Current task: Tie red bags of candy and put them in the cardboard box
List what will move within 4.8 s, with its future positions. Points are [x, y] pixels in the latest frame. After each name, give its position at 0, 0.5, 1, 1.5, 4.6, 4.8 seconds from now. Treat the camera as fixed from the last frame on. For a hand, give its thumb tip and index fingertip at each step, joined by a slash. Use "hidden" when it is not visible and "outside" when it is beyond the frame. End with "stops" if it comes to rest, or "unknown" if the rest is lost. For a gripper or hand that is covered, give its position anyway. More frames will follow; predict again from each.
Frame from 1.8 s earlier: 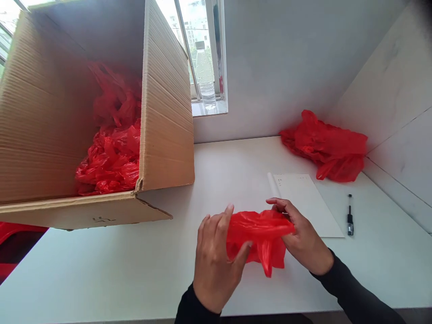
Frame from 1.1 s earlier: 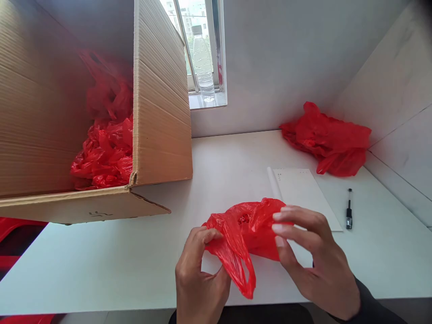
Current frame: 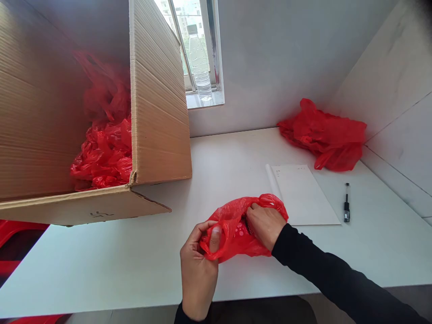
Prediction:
red plastic bag of candy: [240, 229] [235, 230] [235, 237] [238, 243] [213, 250] [233, 253]
left hand: [222, 230]/[216, 223] [208, 224]/[199, 213] [211, 239]/[203, 229] [206, 244]/[204, 227] [215, 234]/[227, 232] [236, 266]/[234, 251]
right hand: [256, 219]/[252, 221] [240, 221]/[236, 224] [251, 243]/[247, 245] unknown

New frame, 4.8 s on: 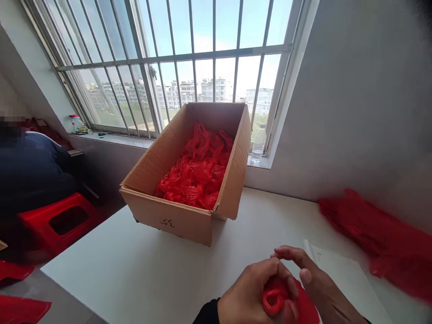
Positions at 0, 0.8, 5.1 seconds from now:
red plastic bag of candy: [294, 303] [290, 319] hidden
left hand: [298, 317]/[294, 301] [247, 297]/[260, 271] [282, 283]/[269, 265]
right hand: [304, 266]/[281, 257] [323, 268]/[319, 277] [336, 263]/[334, 256]

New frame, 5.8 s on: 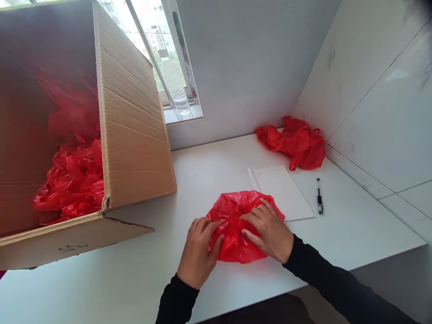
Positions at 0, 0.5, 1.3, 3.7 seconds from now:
red plastic bag of candy: [240, 225] [225, 238] [227, 236] [228, 256]
left hand: [218, 234]/[220, 225] [211, 241]/[214, 228] [197, 243]/[196, 224] [206, 246]/[197, 239]
right hand: [248, 226]/[243, 220] [236, 235]/[230, 223] [252, 223]/[247, 208] [251, 278]/[232, 286]

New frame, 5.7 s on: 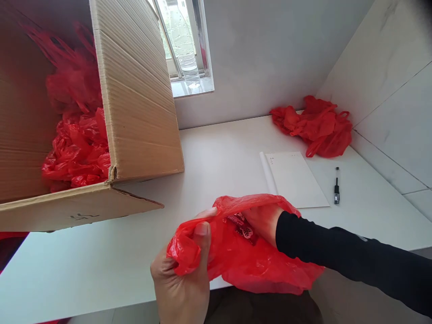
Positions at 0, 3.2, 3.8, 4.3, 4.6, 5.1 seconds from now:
red plastic bag of candy: [246, 248] [229, 261] [240, 283] [227, 304] [232, 271] [246, 306]
left hand: [207, 222]/[208, 218] [20, 246]/[96, 195] unknown

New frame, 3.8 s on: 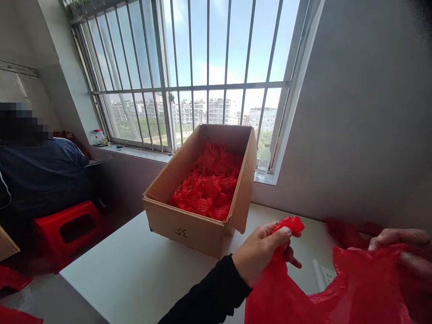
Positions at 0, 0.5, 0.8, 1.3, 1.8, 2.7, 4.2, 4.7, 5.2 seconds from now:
red plastic bag of candy: [331, 293] [322, 302] [321, 298] [334, 309] [317, 293] [336, 312] [307, 300] [311, 302] [300, 317]
left hand: [295, 230]/[294, 237] [332, 275]/[322, 294] [286, 223]/[289, 235] [366, 311]/[349, 256] [322, 254]/[315, 245] [351, 304]/[354, 281] [304, 267]/[311, 250] [282, 278]/[294, 253] outside/[301, 302]

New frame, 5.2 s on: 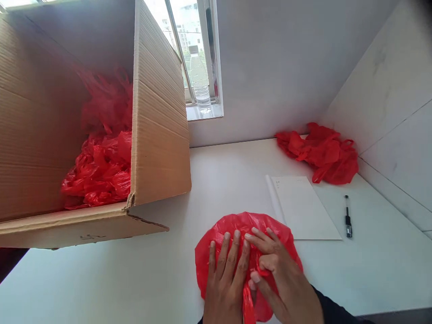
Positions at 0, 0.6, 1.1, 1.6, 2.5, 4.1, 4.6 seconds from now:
red plastic bag of candy: [248, 257] [247, 252] [247, 251] [248, 251] [248, 253] hidden [116, 107]
left hand: [248, 274]/[249, 243] [243, 261]/[246, 234] stops
right hand: [256, 268]/[260, 267] [251, 258]/[245, 243] [248, 254]/[242, 233] [247, 253]/[241, 234] [252, 250]/[251, 248] unknown

